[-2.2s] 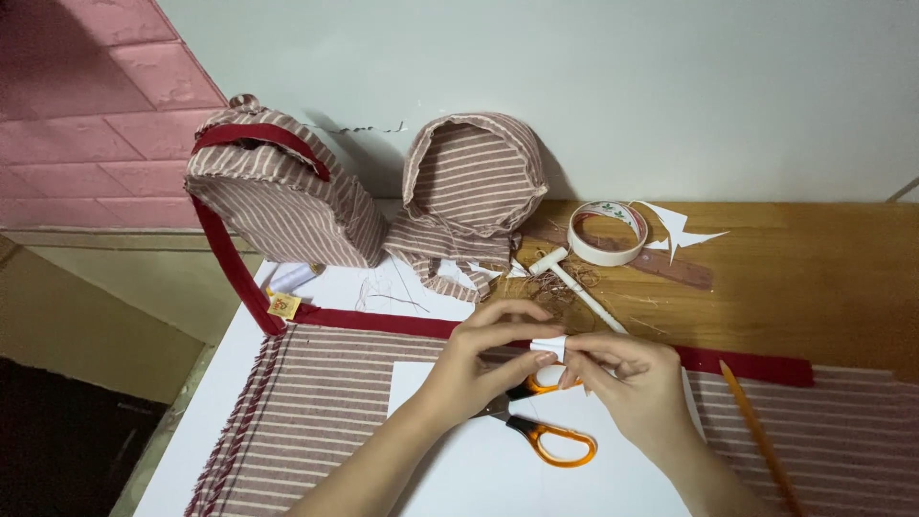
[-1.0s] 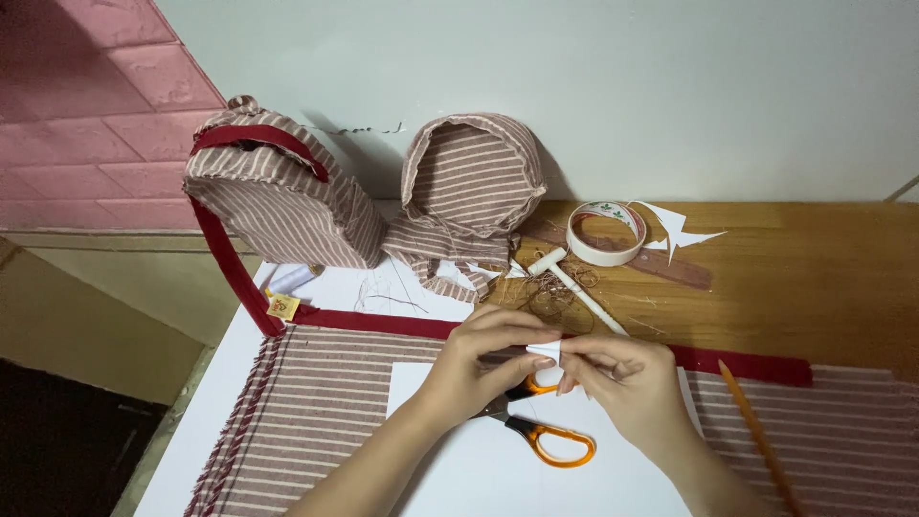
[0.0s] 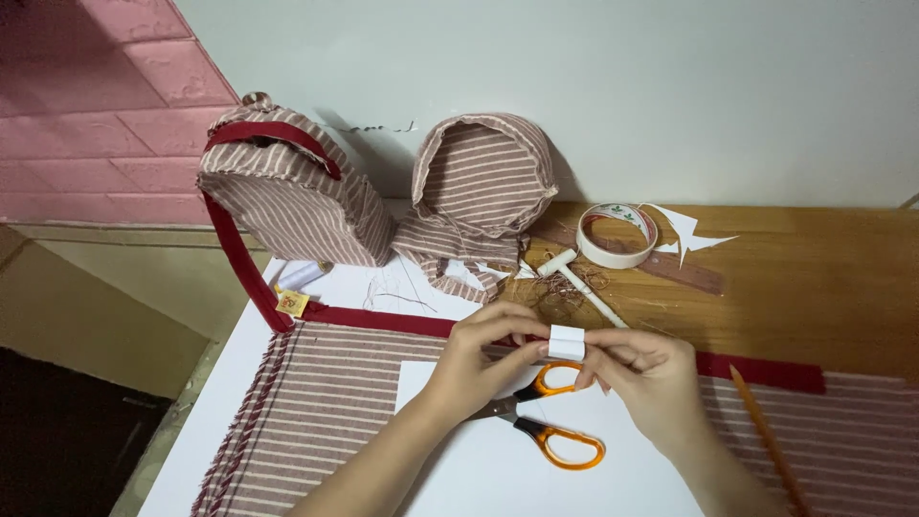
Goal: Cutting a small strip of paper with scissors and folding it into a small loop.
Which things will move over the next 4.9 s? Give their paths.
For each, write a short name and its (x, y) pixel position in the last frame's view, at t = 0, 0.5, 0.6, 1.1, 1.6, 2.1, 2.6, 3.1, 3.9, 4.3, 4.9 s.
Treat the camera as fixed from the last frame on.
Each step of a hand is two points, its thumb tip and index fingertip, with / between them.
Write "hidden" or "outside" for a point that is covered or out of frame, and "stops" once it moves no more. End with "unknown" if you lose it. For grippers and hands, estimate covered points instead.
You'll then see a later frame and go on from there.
small white paper loop: (566, 343) (561, 345) (560, 343) (545, 330) (547, 332) (552, 333) (562, 329) (558, 345) (561, 350) (550, 334) (557, 333)
left hand: (544, 350)/(550, 332) (542, 349)/(549, 336) (544, 346)/(548, 337) (530, 332)/(533, 320) (531, 334)/(536, 320) (535, 338)/(540, 324) (542, 339)/(547, 331) (542, 359)/(556, 352) (546, 362)/(558, 356) (537, 344)/(545, 332) (539, 340)/(545, 327)
right hand: (582, 354)/(577, 338) (581, 358)/(573, 341) (579, 360)/(574, 341) (574, 352)/(575, 332) (574, 353)/(568, 336) (575, 351)/(568, 337) (586, 346)/(581, 330) (554, 388)/(573, 304) (549, 384)/(564, 323) (581, 360)/(589, 318) (581, 349)/(575, 336)

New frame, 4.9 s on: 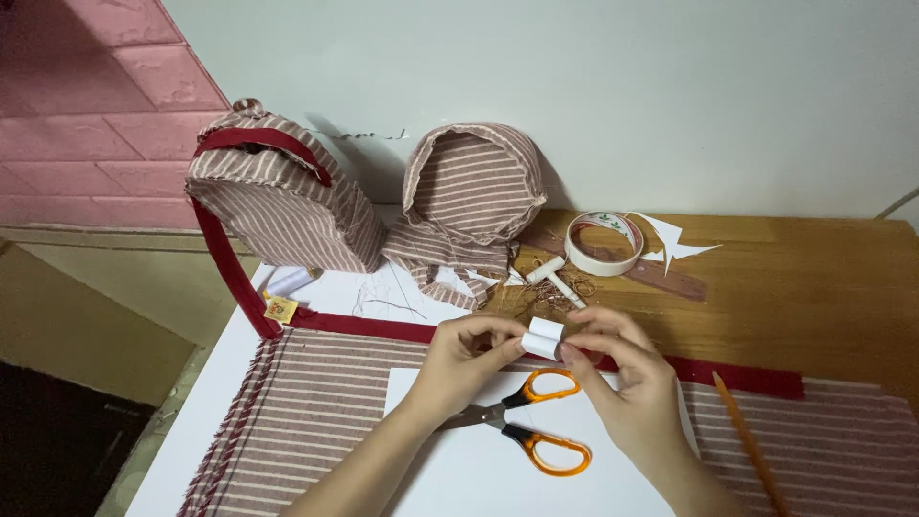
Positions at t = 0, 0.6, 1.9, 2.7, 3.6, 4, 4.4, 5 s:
small white paper loop: (543, 339) (552, 336) (553, 339) (558, 337) (553, 339) (554, 339) (551, 357) (553, 370)
left hand: (525, 346)/(531, 333) (530, 343)/(536, 339) (528, 347)/(534, 331) (527, 342)/(534, 333) (529, 341)/(540, 330) (529, 343)/(540, 331) (531, 350)/(534, 320) (551, 390)/(567, 350)
right hand: (566, 355)/(560, 342) (574, 353)/(563, 345) (570, 359)/(572, 332) (569, 355)/(572, 332) (566, 362)/(567, 336) (570, 357)/(569, 335) (562, 367)/(556, 347) (559, 371)/(569, 359)

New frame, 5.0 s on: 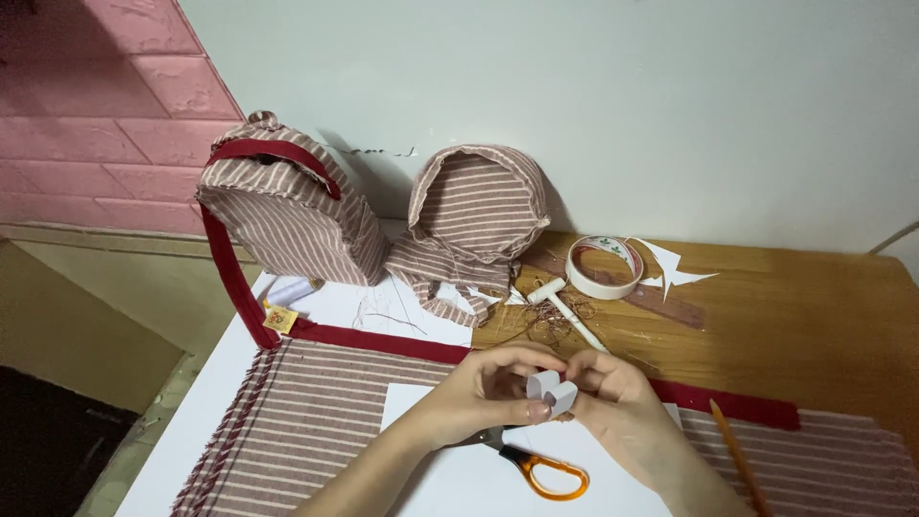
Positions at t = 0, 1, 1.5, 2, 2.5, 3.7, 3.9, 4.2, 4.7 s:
small white paper loop: (551, 392) (536, 356) (535, 355) (539, 357) (543, 366) stops
left hand: (550, 413)/(567, 373) (542, 378)/(543, 343) (543, 379)/(538, 333) (545, 379)/(535, 322) (549, 385)/(542, 328) (534, 361)/(531, 325) (537, 366)/(533, 326) (540, 370)/(536, 328) (540, 373)/(535, 327)
right hand: (557, 393)/(567, 382) (542, 394)/(548, 337) stops

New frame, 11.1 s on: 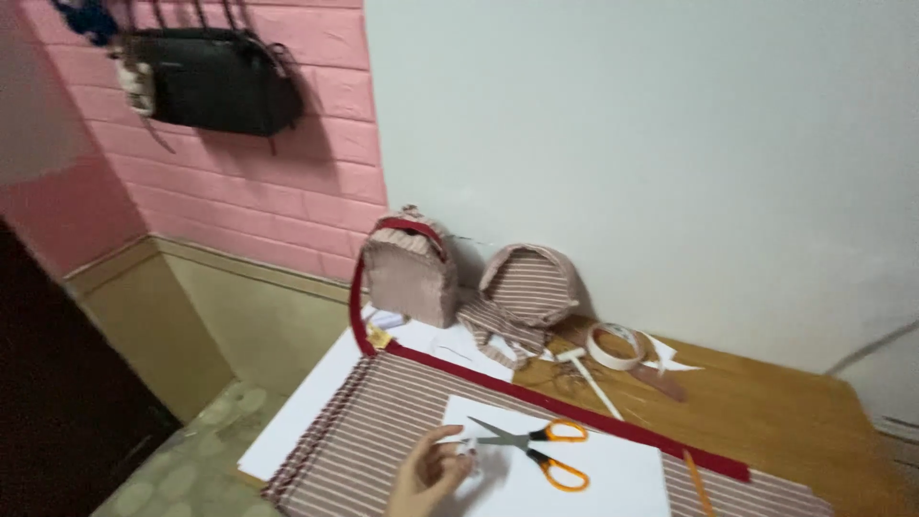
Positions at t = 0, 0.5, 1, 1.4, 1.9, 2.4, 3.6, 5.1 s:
small white paper loop: (468, 454) (467, 447) (499, 336) (511, 342) (511, 341) (504, 332) (504, 323) (509, 326)
orange-handled scissors: (533, 445) (533, 445) (533, 445) (532, 443) (532, 444) (579, 403) (539, 405) (541, 405)
left hand: (469, 462)/(464, 429) (467, 456)/(462, 424) (502, 353)/(493, 324) (514, 347)/(506, 324) (511, 343)/(505, 323) (500, 334)/(499, 320) (496, 324)/(493, 324) (502, 328)/(506, 324)

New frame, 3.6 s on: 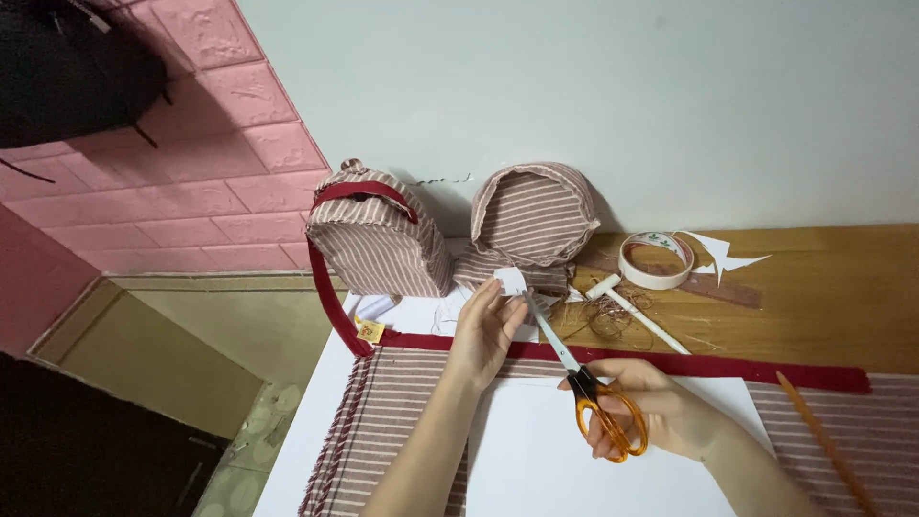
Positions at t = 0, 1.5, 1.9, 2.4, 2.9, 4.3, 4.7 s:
orange-handled scissors: (579, 378) (582, 377) (580, 376) (580, 377) (581, 377) (588, 378) (595, 362)
left hand: (500, 286)/(497, 286) (508, 289)/(513, 282) (508, 290)/(513, 280) (509, 290)/(511, 283) (509, 291)/(511, 287) (512, 292)/(518, 269) (497, 288)/(491, 270)
right hand: (600, 402)/(573, 388) (605, 395)/(581, 396) (604, 394)/(577, 390) (606, 389)/(576, 393) (605, 390)/(572, 397) (617, 388)/(581, 401) (587, 392)/(579, 366)

